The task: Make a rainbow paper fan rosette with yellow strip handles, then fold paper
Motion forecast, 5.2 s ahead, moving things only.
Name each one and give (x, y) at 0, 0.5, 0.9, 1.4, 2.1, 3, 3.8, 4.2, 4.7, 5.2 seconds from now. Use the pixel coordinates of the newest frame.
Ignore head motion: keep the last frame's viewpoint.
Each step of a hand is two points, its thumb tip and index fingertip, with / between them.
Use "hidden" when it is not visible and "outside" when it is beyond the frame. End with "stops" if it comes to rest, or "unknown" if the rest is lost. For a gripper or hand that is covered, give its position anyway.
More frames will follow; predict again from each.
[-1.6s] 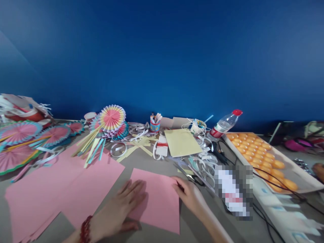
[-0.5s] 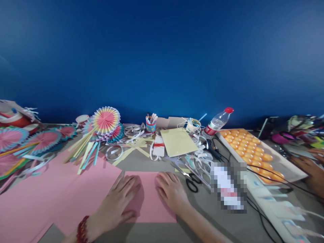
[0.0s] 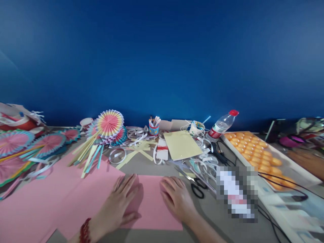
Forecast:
left hand: (137, 214)/(141, 186) (137, 214)/(141, 185) (137, 213)/(141, 185) (138, 212)/(142, 186) (133, 215)/(140, 188) (132, 215)/(143, 192) (131, 208)/(141, 190) (142, 229)/(151, 192) (146, 234)/(153, 194) (153, 233)/(157, 189)
right hand: (165, 191)/(160, 184) (167, 190)/(162, 185) (168, 190)/(162, 187) (167, 189)/(162, 186) (169, 189)/(163, 187) (170, 188)/(163, 186) (173, 188)/(167, 186) (160, 204)/(157, 179) (161, 214)/(156, 186) (156, 219)/(155, 187)

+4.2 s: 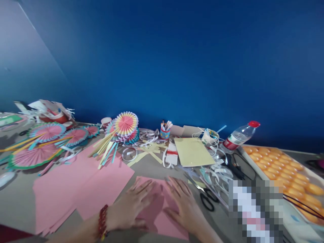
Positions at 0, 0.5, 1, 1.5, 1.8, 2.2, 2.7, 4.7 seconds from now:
pack of yellow and lavender paper: (193, 151) (193, 151) (193, 151) (193, 151) (193, 151) (193, 151) (193, 151) (161, 175)
left hand: (148, 228)/(158, 193) (151, 233)/(161, 195) (159, 234)/(164, 191) (156, 234)/(162, 189) (153, 219)/(155, 180) (158, 217)/(161, 179) (156, 214)/(161, 181) unknown
right hand: (167, 208)/(165, 182) (167, 218)/(164, 189) (161, 221)/(163, 189) (162, 217)/(165, 186) (167, 210)/(171, 183) (162, 209)/(163, 182) (192, 165)/(188, 158) (188, 180)/(186, 176)

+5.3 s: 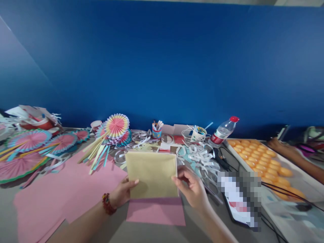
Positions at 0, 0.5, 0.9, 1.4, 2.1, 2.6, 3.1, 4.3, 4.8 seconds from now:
right hand: (175, 176)/(179, 185) (181, 177)/(178, 176) (175, 178)/(178, 188) (181, 177)/(180, 176) (172, 179)/(170, 180) (169, 184)/(179, 193) (171, 183)/(175, 187) (184, 171)/(190, 183) (181, 170)/(187, 180)

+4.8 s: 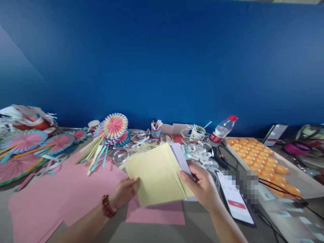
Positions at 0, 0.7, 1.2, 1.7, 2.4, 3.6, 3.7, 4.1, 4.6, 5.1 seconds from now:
pack of yellow and lavender paper: (156, 175) (141, 182) (154, 177) (153, 175) stops
right hand: (180, 170)/(186, 180) (169, 198)/(160, 195) (183, 170)/(188, 179) (187, 170)/(184, 160) (177, 172)/(177, 173) (177, 172)/(180, 178) (177, 173)/(179, 178) (176, 173)/(177, 173) (179, 173)/(176, 169) (176, 173)/(178, 180)

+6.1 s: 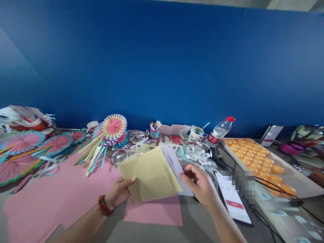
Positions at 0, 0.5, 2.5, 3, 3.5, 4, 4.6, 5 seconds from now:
pack of yellow and lavender paper: (150, 175) (150, 175) (178, 149) stops
lavender square paper sheet: (177, 167) (177, 166) (237, 201) (206, 192) (160, 187) (152, 195) (153, 191) (154, 189)
left hand: (135, 179)/(139, 170) (135, 179)/(139, 171) (173, 136)/(171, 134) (174, 148)/(176, 151) (145, 171)/(143, 170) (138, 179)/(137, 169) (139, 211)/(140, 214) (140, 208)/(139, 211)
right hand: (181, 172)/(186, 179) (183, 171)/(184, 175) (256, 193)/(258, 193) (229, 190)/(229, 186) (192, 203)/(187, 188) (175, 211)/(170, 212) (173, 212)/(171, 216) (173, 211)/(172, 215)

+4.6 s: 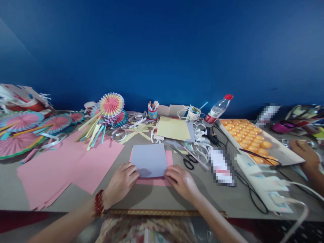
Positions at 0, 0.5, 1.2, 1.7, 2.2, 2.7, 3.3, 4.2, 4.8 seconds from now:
left hand: (138, 175)/(138, 179) (138, 173)/(138, 176) (137, 172)/(137, 175) (136, 172)/(137, 172) (136, 171)/(136, 172) (136, 172)/(137, 170) (134, 171)/(137, 166) (129, 174)/(145, 170) (129, 175)/(144, 167)
right hand: (167, 175)/(165, 179) (168, 175)/(166, 178) (166, 171)/(168, 175) stops

